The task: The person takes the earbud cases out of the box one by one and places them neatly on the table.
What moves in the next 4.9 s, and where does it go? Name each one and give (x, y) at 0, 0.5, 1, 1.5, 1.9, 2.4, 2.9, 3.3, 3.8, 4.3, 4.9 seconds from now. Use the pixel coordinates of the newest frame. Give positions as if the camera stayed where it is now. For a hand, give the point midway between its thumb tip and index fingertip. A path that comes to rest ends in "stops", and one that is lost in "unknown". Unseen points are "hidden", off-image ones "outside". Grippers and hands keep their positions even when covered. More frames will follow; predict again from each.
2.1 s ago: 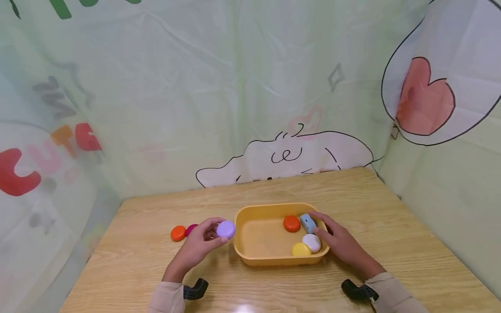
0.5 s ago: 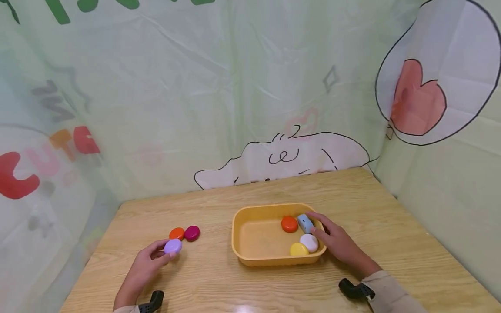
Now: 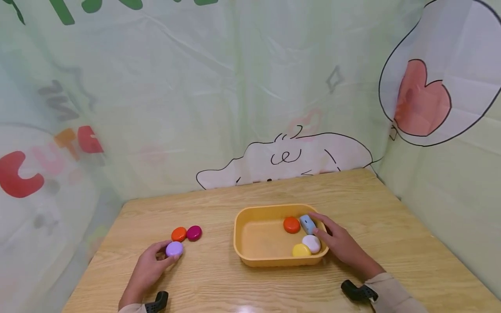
light purple round earbud case: (175, 250) (174, 251) (176, 252) (185, 250) (190, 248) stops
left hand: (188, 247) (187, 249) (189, 249) (196, 248) (200, 251) (200, 243) (227, 228) (257, 233) (277, 230) (291, 226) (299, 240)

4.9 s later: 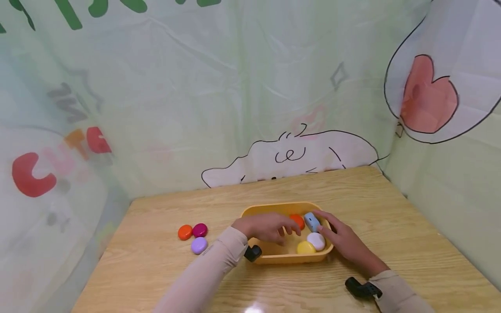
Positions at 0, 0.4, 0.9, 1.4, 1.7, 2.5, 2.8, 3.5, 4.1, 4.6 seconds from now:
yellow round earbud case: (306, 249) (306, 249) (306, 249) (303, 249) (300, 245) (294, 226) (289, 221) (276, 217) (261, 213) (246, 218)
left hand: (303, 238) (308, 240) (315, 247) (316, 251) (313, 246) (306, 226) (302, 221) (290, 215) (274, 212) (259, 217)

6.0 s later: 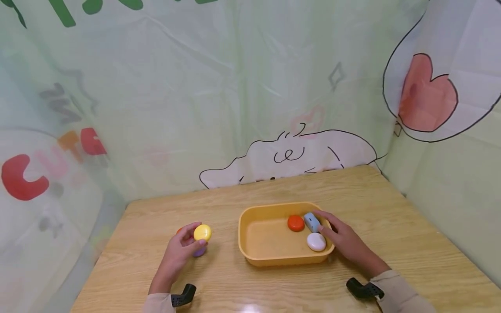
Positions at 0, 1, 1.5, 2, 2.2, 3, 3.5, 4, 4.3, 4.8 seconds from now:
yellow round earbud case: (203, 233) (179, 252) stops
left hand: (216, 232) (193, 249) (192, 246) (194, 245) (193, 244) (229, 228) (250, 224) (269, 220) (278, 218) (295, 212)

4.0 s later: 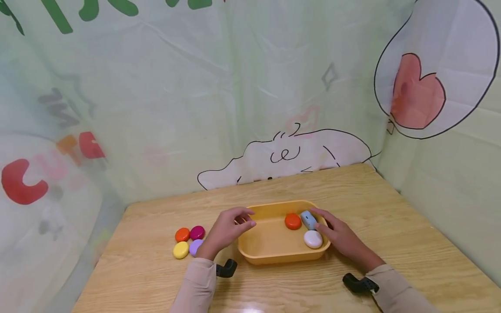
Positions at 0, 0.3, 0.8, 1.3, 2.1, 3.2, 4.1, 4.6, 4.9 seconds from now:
orange round earbud case: (293, 221) (293, 221) (293, 221) (293, 221) (295, 225) (292, 227) (280, 217) (271, 213) (264, 214)
left hand: (267, 219) (275, 216) (292, 210) (303, 220) (306, 225) (303, 228) (293, 217) (285, 213) (278, 213)

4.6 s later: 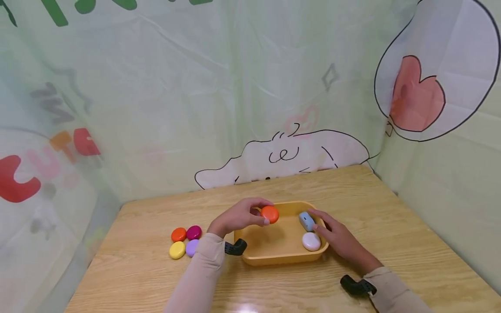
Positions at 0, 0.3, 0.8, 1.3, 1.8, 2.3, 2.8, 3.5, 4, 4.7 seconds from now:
orange round earbud case: (269, 214) (263, 214) (255, 222) (233, 232) (211, 242) (195, 256) (191, 263) (191, 264) (194, 267) (194, 267)
left hand: (283, 214) (277, 214) (269, 224) (247, 232) (225, 243) (208, 254) (206, 262) (205, 263) (201, 247) (246, 224)

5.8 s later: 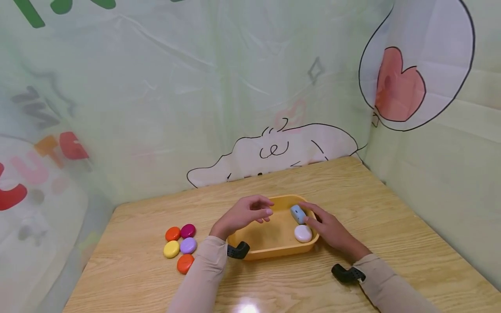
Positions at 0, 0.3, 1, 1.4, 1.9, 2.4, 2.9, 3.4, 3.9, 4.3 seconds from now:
white round earbud case: (303, 233) (303, 233) (303, 233) (303, 233) (303, 233) (303, 236) (302, 238) (297, 235) (294, 230) (289, 221)
left hand: (284, 209) (290, 208) (303, 223) (306, 228) (310, 230) (314, 236) (313, 238) (308, 234) (305, 229) (301, 220)

